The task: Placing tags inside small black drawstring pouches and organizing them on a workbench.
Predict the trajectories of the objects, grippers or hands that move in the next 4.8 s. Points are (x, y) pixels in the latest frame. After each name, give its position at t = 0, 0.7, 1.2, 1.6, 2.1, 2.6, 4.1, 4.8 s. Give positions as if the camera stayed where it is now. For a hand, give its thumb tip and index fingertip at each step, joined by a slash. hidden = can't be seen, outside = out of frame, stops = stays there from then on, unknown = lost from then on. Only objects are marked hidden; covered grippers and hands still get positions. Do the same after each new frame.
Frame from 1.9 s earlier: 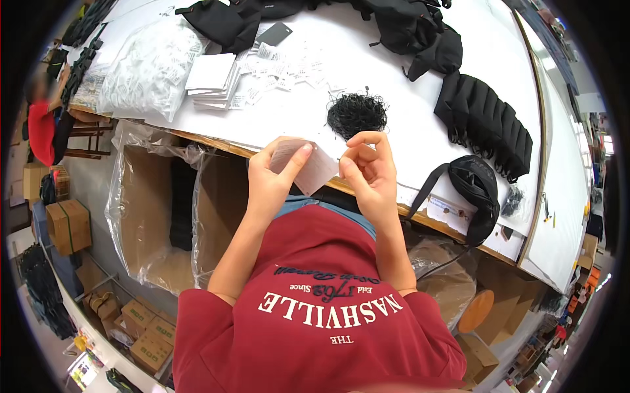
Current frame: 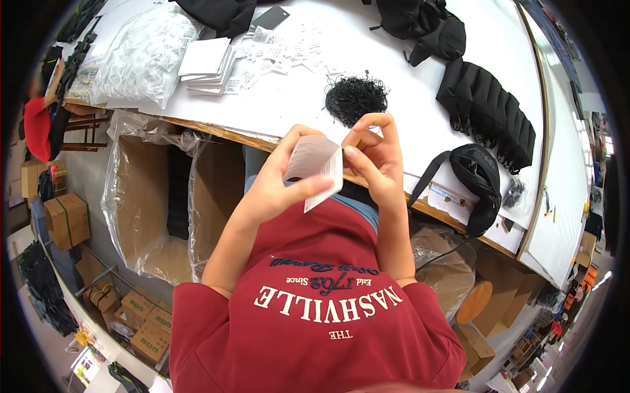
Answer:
black hang tag with white leaflet and string: (317, 169) (314, 162) (327, 166) (328, 167) (320, 166) (312, 184) (371, 129) (370, 130)
black zip pouch: hidden hidden hidden hidden hidden hidden outside (310, 91)
black zip pouch: hidden hidden hidden hidden hidden hidden outside (314, 61)
black zip pouch: hidden hidden hidden hidden hidden hidden outside (321, 35)
left hand: (328, 177)/(324, 150) (325, 159)/(323, 148) (315, 171)/(331, 155) (319, 173)/(333, 158) (323, 167)/(322, 156) (310, 158)/(316, 161) (381, 14)/outside (327, 130)/(337, 117)
right hand: (345, 154)/(355, 127) (342, 155)/(362, 142) (342, 160)/(359, 142) (347, 163)/(364, 149) (342, 152)/(344, 144) (327, 170)/(329, 165) (392, 118)/(388, 120) (394, 120)/(388, 121)

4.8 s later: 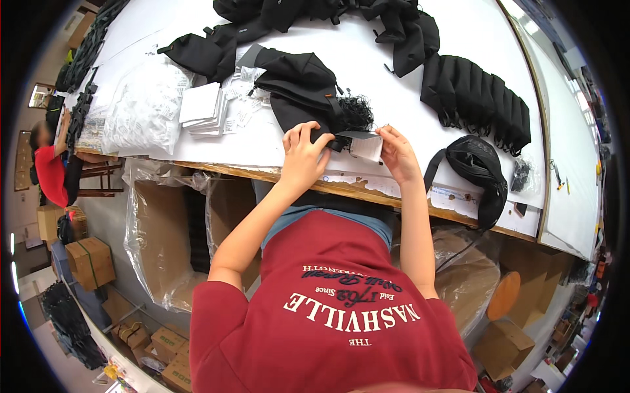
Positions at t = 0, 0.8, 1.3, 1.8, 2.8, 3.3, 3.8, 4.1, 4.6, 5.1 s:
black hang tag with white leaflet and string: (362, 144) (302, 164) (310, 166) (312, 171) (310, 177) (311, 192) (329, 209) (335, 203) (359, 219) (386, 236)
black zip pouch: (300, 118) (278, 127) (282, 139) (282, 139) (282, 139) (282, 139) (282, 139) (282, 151) (293, 185) (301, 195)
left hand: (323, 152)/(330, 138) (280, 166)/(275, 161) (294, 168)/(295, 163) (308, 174)/(305, 177) (308, 182)/(305, 183) (313, 193)/(310, 194) (323, 199)/(321, 196) (326, 225)/(325, 222) (293, 188)/(303, 164) (295, 209)/(306, 199)
right hand: (383, 130)/(377, 132) (302, 166)/(299, 160) (332, 154)/(330, 145) (326, 166)/(327, 155) (319, 176)/(325, 152) (319, 191)/(321, 170) (328, 155)/(320, 168) (314, 149)/(312, 164) (326, 199)/(344, 202) (338, 204)/(354, 205)

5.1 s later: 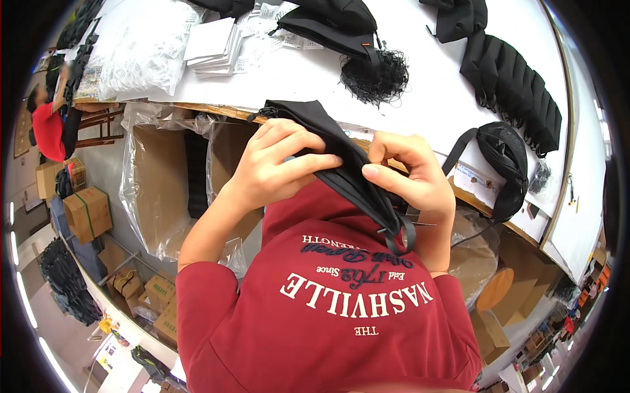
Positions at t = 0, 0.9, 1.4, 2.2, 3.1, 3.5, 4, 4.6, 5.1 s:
black hang tag with white leaflet and string: (413, 217) (464, 156) (417, 129) (444, 122) hidden hidden hidden hidden hidden
black zip pouch: (337, 162) (323, 167) (347, 190) (348, 170) (341, 161) (357, 124) (307, 82) (352, 130) (349, 119)
small white sachet: hidden hidden hidden hidden (251, 46) (349, 86) hidden hidden hidden
left hand: (310, 168)/(326, 158) (303, 180)/(298, 178) (327, 204)/(322, 191) (313, 181)/(307, 170) (266, 60)/(259, 48) (343, 90)/(346, 80) (276, 85)/(293, 65) (344, 113)/(350, 98) (350, 90)/(356, 86)
right hand: (366, 171)/(383, 175) (468, 154)/(469, 150) (425, 129)/(411, 122) (447, 118)/(443, 121) (365, 181)/(382, 176) (380, 156)/(388, 145) (364, 135)/(373, 116) (400, 86)/(403, 65) (397, 110)/(402, 103)

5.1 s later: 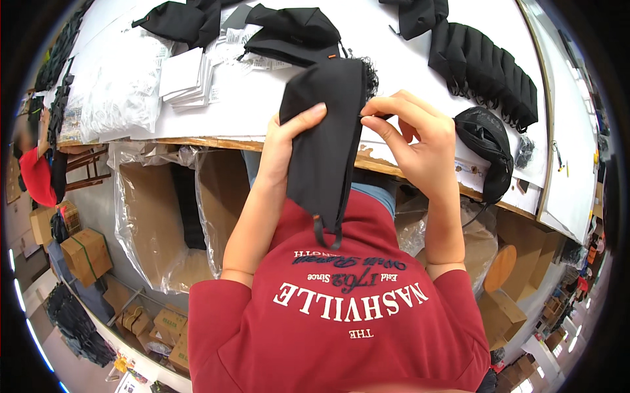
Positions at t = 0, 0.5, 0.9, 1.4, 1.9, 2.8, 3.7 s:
black zip pouch: (323, 140) (291, 120) (296, 100) (330, 136) (374, 152) (536, 112) (546, 112)
left hand: (323, 106)/(328, 100) (277, 76)/(294, 77) (270, 88)/(283, 79) (286, 140)/(253, 88) (266, 153)/(271, 137) (280, 103)/(269, 81) (306, 77)/(306, 73)
right hand: (370, 119)/(374, 112) (326, 163)/(327, 157) (336, 177)/(315, 135) (389, 124)/(385, 95) (388, 154)/(376, 135) (525, 126)/(532, 114) (440, 123)/(429, 114)

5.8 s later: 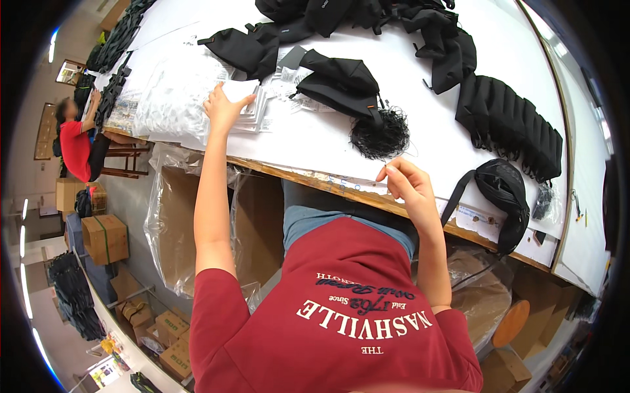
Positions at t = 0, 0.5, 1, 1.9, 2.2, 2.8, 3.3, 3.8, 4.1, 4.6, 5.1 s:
black zip pouch: (337, 98) (337, 98) (337, 98) (337, 98) (336, 93) (348, 126) stops
black hang tag with white leaflet and string: (239, 92) (300, 120) (348, 173) (376, 185) (387, 177) (369, 169) (375, 181) (370, 173) (373, 173) (372, 176) (368, 183)
left hand: (255, 97)/(220, 83) (300, 129)/(280, 96) (351, 178)/(356, 162) (376, 143)/(376, 140) (372, 120)/(374, 117) (355, 164)/(356, 154) (342, 154)/(341, 152) (361, 167)/(359, 164) (369, 176)/(367, 173) stops
right hand: (389, 169)/(381, 181) (380, 158)/(374, 166) (368, 167)/(371, 167) (389, 178)/(385, 181) (398, 176)/(392, 177) (376, 166)/(376, 160) (400, 162)/(399, 155) (387, 165)/(385, 159) (384, 161)/(385, 156) stops

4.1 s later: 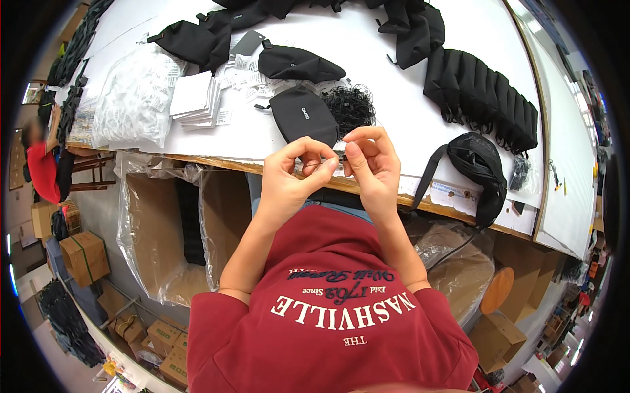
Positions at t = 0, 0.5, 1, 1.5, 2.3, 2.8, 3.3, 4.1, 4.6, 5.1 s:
black zip pouch: (304, 116) (304, 116) (304, 116) (304, 116) (317, 157) (310, 168) (296, 164) (289, 205) (298, 214) (313, 220)
black hang tag with white leaflet and string: (337, 159) (336, 163) (333, 169) (323, 190) (351, 202) (346, 206) (320, 200) (373, 193) (420, 175) (390, 165)
left hand: (333, 163)/(331, 160) (335, 160)/(331, 159) (336, 161)/(335, 157) (343, 193)/(340, 189) (310, 175)/(316, 156) (302, 186)/(312, 176) (278, 190)/(276, 178) (288, 206)/(297, 194) (298, 220)/(304, 212) (313, 234)/(310, 224)
right hand: (348, 145)/(348, 140) (346, 145)/(349, 139) (344, 146)/(345, 142) (316, 135)/(315, 126) (344, 158)/(340, 147) (345, 162)/(338, 149) (342, 214)/(343, 148) (379, 176)/(368, 173) (434, 179)/(439, 172) (388, 146)/(378, 144)

